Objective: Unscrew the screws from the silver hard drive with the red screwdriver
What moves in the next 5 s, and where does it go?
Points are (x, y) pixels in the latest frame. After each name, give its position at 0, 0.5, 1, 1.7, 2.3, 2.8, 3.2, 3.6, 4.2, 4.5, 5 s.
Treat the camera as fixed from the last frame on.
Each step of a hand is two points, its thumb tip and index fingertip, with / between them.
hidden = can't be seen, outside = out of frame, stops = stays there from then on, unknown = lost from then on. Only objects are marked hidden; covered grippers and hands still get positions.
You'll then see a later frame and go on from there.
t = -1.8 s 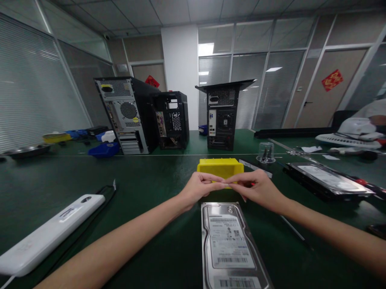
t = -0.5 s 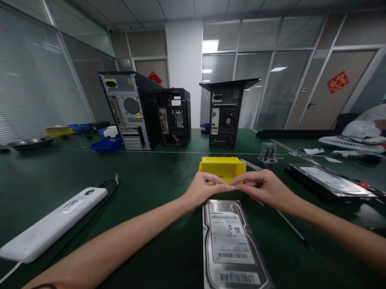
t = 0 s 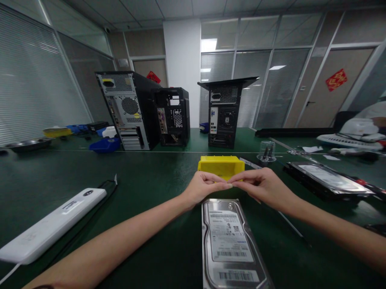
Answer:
red and black screwdriver: (287, 221) (287, 221) (287, 221) (287, 221) (287, 221) (294, 200) (304, 170) (304, 173) (300, 176) stops
small metal screw: (230, 183) (250, 226) (248, 228) (247, 228) hidden hidden (250, 227) stops
left hand: (232, 188)/(230, 187) (246, 247)/(252, 226) (250, 249)/(253, 227) (251, 249)/(259, 235) (252, 244)/(262, 234) (250, 242)/(258, 233) (248, 242)/(256, 233) (247, 239)/(256, 233) stops
right hand: (232, 184)/(227, 188) (262, 230)/(249, 228) (264, 234)/(249, 229) (265, 234)/(249, 229) (250, 183)/(253, 172) unknown

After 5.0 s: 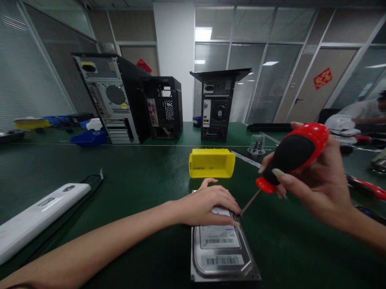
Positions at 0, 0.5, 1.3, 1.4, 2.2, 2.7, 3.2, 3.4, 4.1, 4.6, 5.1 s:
red and black screwdriver: (286, 161) (282, 160) (275, 156) (274, 154) (256, 149) (264, 149) stops
right hand: (271, 175)/(292, 129) (268, 173)/(286, 129) (253, 167)/(273, 132) (252, 164)/(268, 129) (236, 156)/(241, 124) (246, 155)/(253, 122) (244, 156)/(251, 124) (246, 157)/(253, 125) (247, 157)/(253, 121) stops

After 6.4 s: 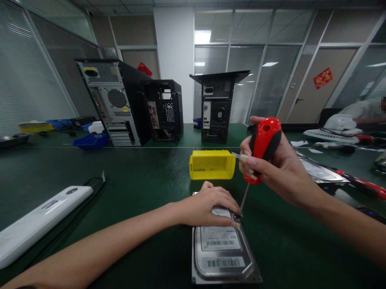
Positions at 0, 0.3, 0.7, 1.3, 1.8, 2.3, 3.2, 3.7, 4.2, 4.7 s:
left hand: (238, 228)/(245, 221) (238, 229)/(244, 222) (238, 228)/(245, 221) (238, 229)/(245, 223) (238, 228)/(245, 224) (237, 228)/(246, 223) (237, 227)/(246, 224) (237, 227)/(247, 223) (237, 228)/(247, 224) (240, 220)/(244, 220)

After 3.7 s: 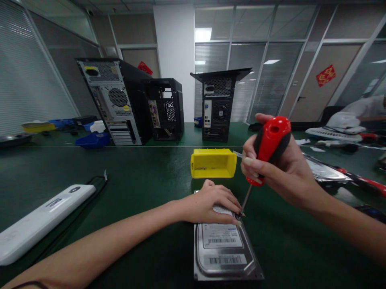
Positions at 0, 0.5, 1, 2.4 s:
left hand: (238, 225)/(247, 221) (238, 226)/(247, 222) (241, 218)/(245, 217) (237, 212)/(242, 215)

